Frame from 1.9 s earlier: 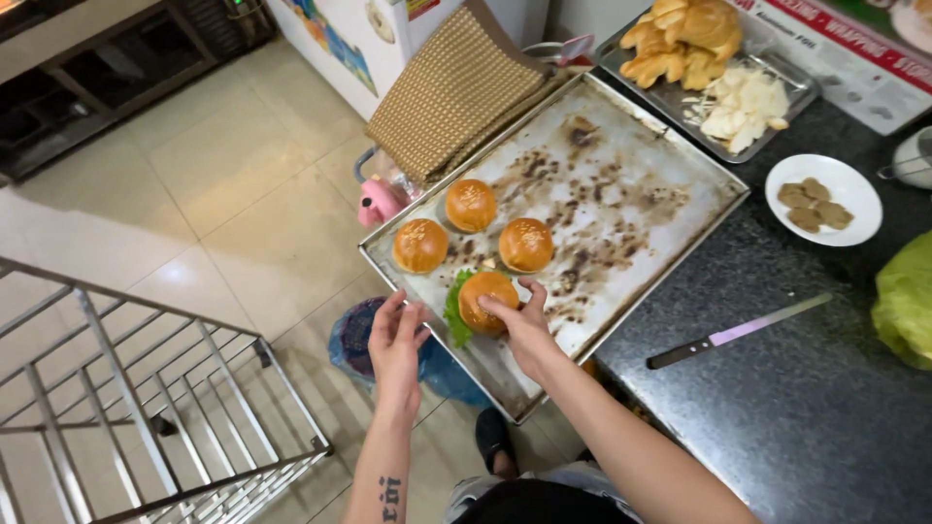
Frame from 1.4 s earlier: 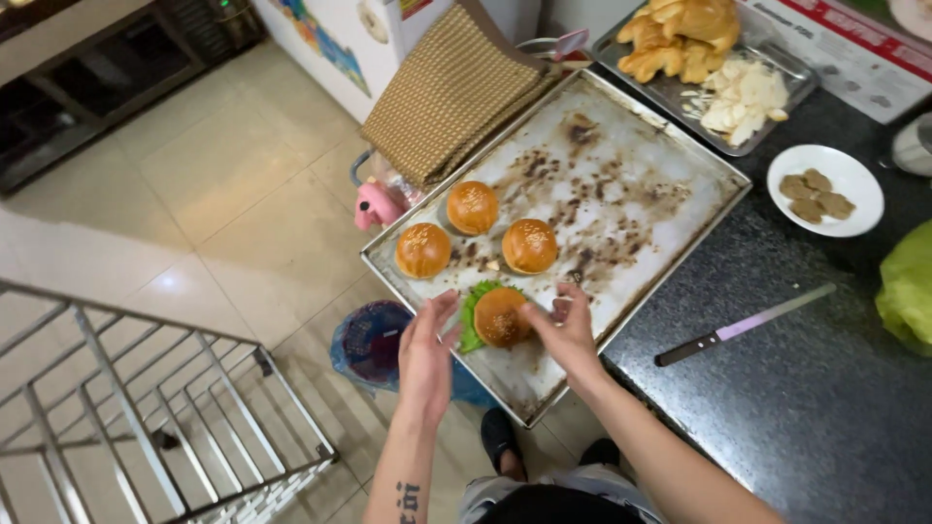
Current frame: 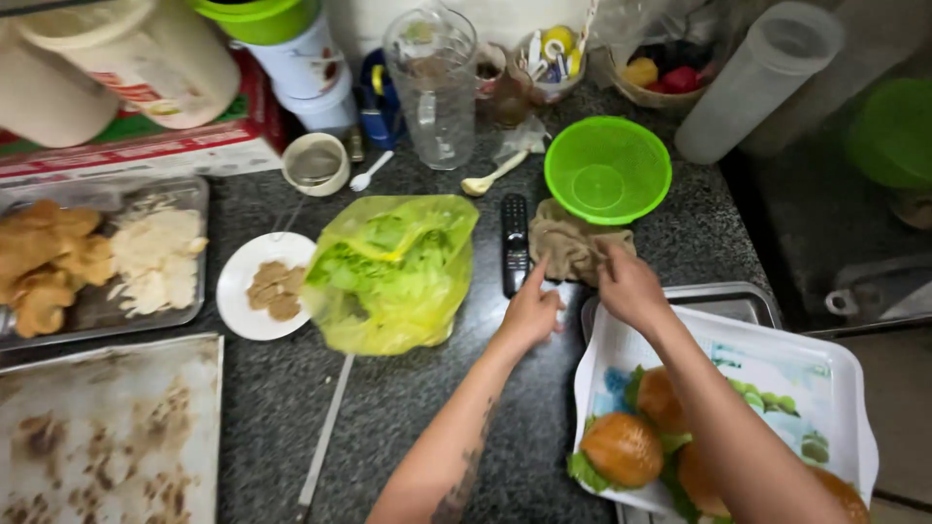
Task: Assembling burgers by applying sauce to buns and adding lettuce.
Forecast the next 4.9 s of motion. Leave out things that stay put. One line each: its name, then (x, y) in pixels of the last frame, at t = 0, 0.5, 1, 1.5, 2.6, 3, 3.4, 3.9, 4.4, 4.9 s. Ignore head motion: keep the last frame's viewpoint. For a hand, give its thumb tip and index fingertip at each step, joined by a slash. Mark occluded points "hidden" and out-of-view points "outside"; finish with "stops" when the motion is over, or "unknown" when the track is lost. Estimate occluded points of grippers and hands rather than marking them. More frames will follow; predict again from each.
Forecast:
lettuce head in yellow plastic bag: (390, 271) (390, 271) (408, 254) (426, 262) (414, 244) (416, 248) (422, 254) (422, 265) (405, 265) (393, 271)
left hand: (553, 299)/(549, 260) (553, 300)/(550, 271) (439, 369)/(426, 343) (415, 350)/(405, 329) (370, 307)/(322, 237) (398, 312)/(337, 270) (375, 305)/(363, 283) (386, 348)/(378, 341) (376, 340)/(368, 325) (364, 314)/(336, 307)
right hand: (597, 270)/(597, 248) (577, 264)/(571, 241) (419, 322)/(406, 299) (445, 335)/(452, 333) (411, 292)/(393, 207) (419, 306)/(403, 220) (431, 355)/(424, 334) (452, 326)/(485, 321) (445, 323)/(462, 299) (449, 338)/(456, 304)

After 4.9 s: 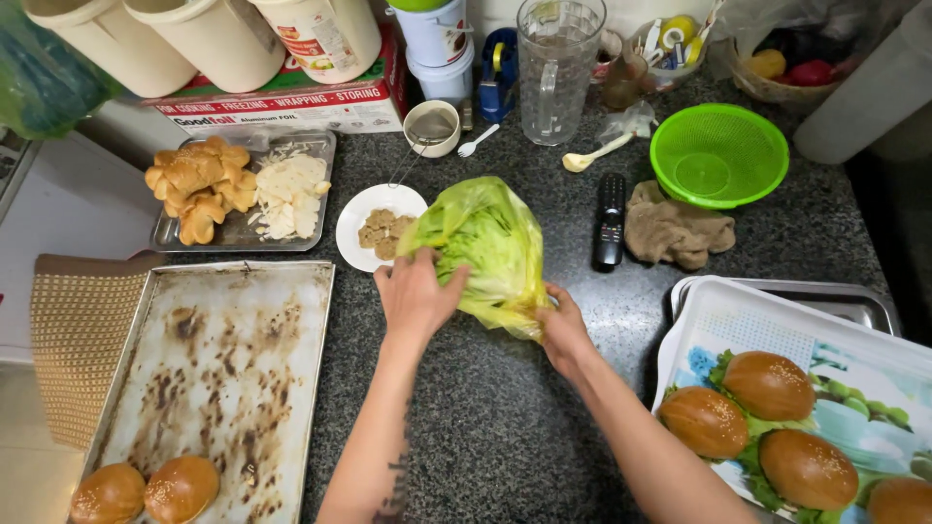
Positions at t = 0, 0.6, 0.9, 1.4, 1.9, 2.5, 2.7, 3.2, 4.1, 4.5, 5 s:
lettuce head in yellow plastic bag: (481, 250) (469, 253) (468, 254) (461, 258) (457, 258) (456, 258) (464, 256) (470, 252) (448, 261) (454, 269) (449, 281)
left hand: (462, 272)/(437, 264) (446, 274)/(436, 266) (445, 282)/(444, 277) (467, 309)/(439, 297) (471, 315)/(451, 310) (475, 307)/(452, 300) (472, 300)/(455, 297) (472, 294)/(458, 289) (434, 247)/(417, 215) (442, 239)/(431, 214) (429, 245)/(425, 244)
right hand: (533, 315)/(543, 285) (532, 325)/(530, 287) (534, 325)/(532, 289) (530, 325)/(532, 284) (526, 311)/(526, 279) (506, 306)/(521, 284) (540, 294)/(536, 279) (535, 301)/(525, 293) (463, 255)/(477, 214) (469, 282)/(465, 252) (474, 320)/(451, 278)

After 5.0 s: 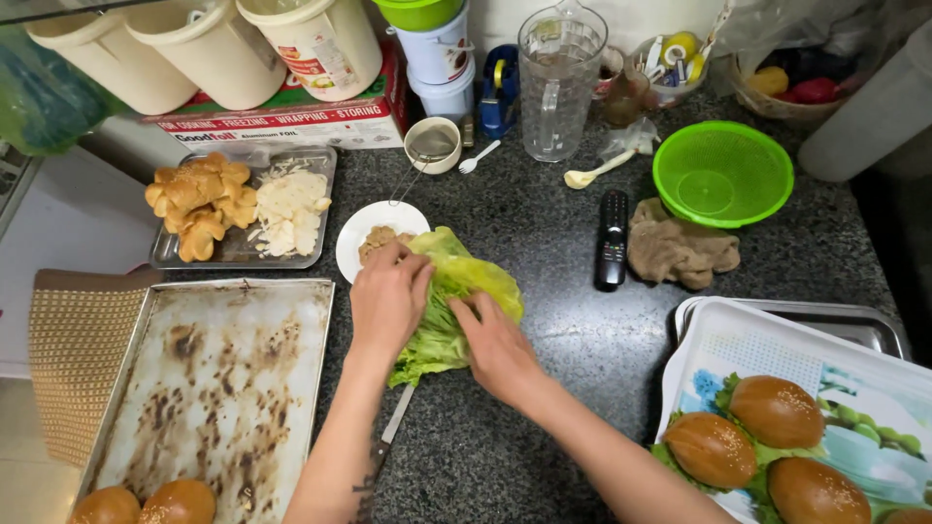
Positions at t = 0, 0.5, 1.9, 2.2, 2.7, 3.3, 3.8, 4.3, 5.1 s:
lettuce head in yellow plastic bag: (450, 303) (443, 296) (442, 324) (437, 326) (444, 310) (443, 294) (437, 299) (433, 296) (444, 292)
lettuce leaf: hidden hidden hidden hidden hidden (530, 282) (500, 287) (532, 280) (586, 310)
left hand: (429, 268)/(426, 266) (386, 299)/(387, 291) (445, 315)/(437, 290) (423, 259)/(420, 261) (411, 249)/(407, 230) (452, 310)/(453, 288) (469, 332)/(474, 313) (482, 327)/(500, 297) (468, 324)/(478, 303)
right hand: (475, 342)/(452, 299) (433, 329)/(459, 291) (470, 366)/(470, 335) (466, 365)/(461, 337) (477, 331)/(494, 285) (513, 315)/(518, 293) (545, 284)/(541, 270) (541, 300)/(556, 293) (591, 315)/(613, 317)

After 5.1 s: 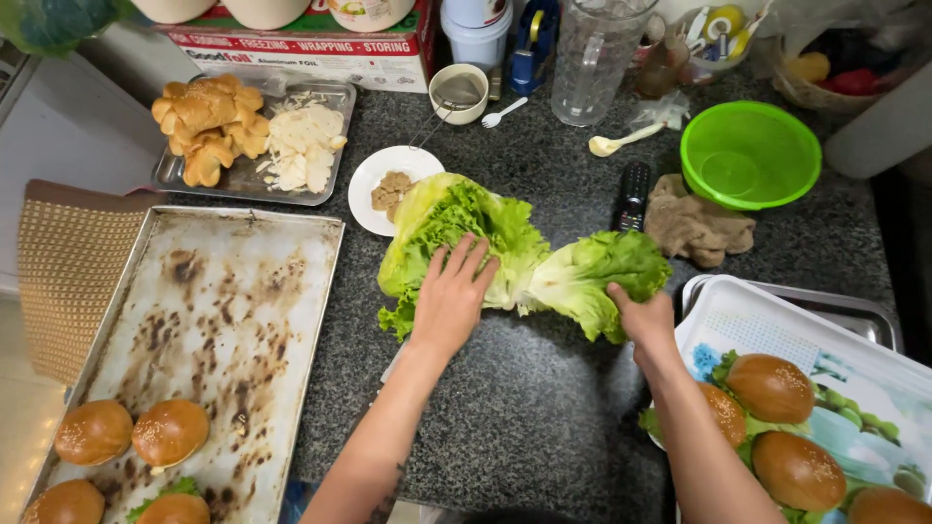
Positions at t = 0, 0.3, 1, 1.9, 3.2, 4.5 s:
lettuce head in yellow plastic bag: (457, 247) (468, 249) (500, 223) (528, 210) stops
long knife with dark handle: (392, 370) (392, 370) (392, 370) (392, 370) (334, 482) (338, 493)
lettuce leaf: (600, 279) (631, 277) (670, 270) (461, 371) (426, 397) (427, 396)
left hand: (483, 280)/(496, 259) (490, 304)/(492, 277) (509, 269)/(464, 260) (410, 366)/(400, 358) (373, 518)/(364, 521) outside
right hand: (605, 285)/(626, 289) (637, 281)/(654, 281) (673, 272)/(694, 275) (490, 389)/(524, 389) (401, 416)/(411, 379) (401, 413)/(412, 371)

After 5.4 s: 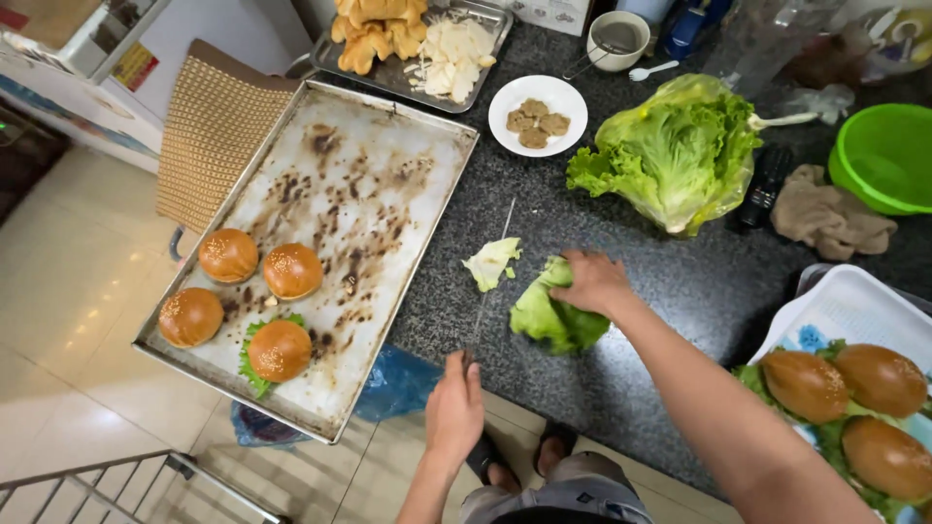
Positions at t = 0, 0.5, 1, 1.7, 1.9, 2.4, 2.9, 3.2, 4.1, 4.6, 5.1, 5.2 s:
long knife with dark handle: (489, 284) (518, 261) (561, 216) (563, 205) (557, 207) (554, 270) (551, 342) (557, 335) (547, 347) (535, 367) (512, 388) (516, 389)
lettuce leaf: (556, 309) (578, 276) (585, 287) (571, 286) (571, 285) (568, 283) (564, 283) (566, 284) (565, 285) (562, 286) (547, 278) (547, 278)
left hand: (474, 373)/(466, 357) (530, 306)/(513, 298) (559, 277)/(541, 271) (542, 277)/(518, 258) (541, 277)/(517, 259) (537, 354)/(522, 343) (529, 409)/(513, 409) (531, 401)/(521, 408) (522, 415)/(509, 412) (501, 456)/(487, 449) (471, 468)/(457, 466) (472, 463)/(460, 460)
right hand: (555, 293)/(566, 256) (604, 253)/(606, 248) (599, 274)/(623, 251) (580, 292)/(584, 265) (582, 291)/(580, 262) (576, 299)/(573, 262) (576, 308)/(572, 264) (575, 310)/(572, 265) (573, 311)/(570, 266) (573, 312)/(569, 267) (602, 321)/(583, 252) (621, 319)/(595, 254)

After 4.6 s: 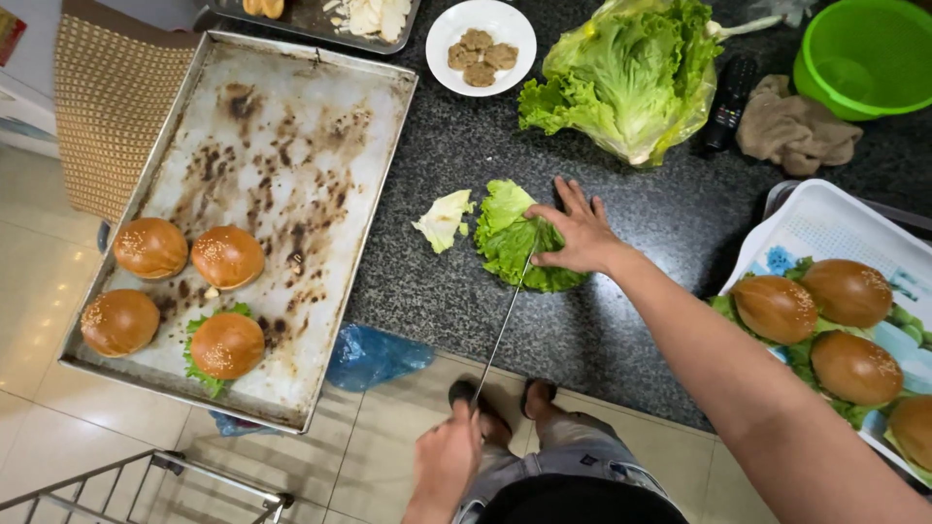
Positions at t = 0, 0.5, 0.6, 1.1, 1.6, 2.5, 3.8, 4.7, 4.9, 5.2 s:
long knife with dark handle: (504, 326) (482, 350) (485, 351) (499, 323) (515, 292) (496, 305) (450, 265) (491, 239) stops
lettuce leaf: (524, 239) (507, 232) (507, 232) (507, 234) (509, 246) (500, 243) (547, 273) (546, 218) (534, 227) (468, 240)
dark green cut lettuce piece: hidden (575, 258) (587, 256) (619, 234) stops
left hand: (477, 419)/(463, 413) (448, 434)/(434, 433) (447, 430)/(435, 428) (465, 343)/(458, 338) (487, 371)/(475, 374) (474, 376)/(460, 372) (441, 336)/(427, 336) (563, 233)/(535, 226) (549, 239)/(529, 243) (478, 242)/(465, 247)
right hand: (538, 265)/(530, 217) (568, 271)/(542, 200) (587, 266)/(555, 200) (516, 252)/(541, 247) (537, 268)/(542, 243) (523, 281)/(519, 263) (553, 276)/(550, 229) (568, 222)/(574, 213) (561, 216)/(559, 210) (486, 230)/(485, 218)

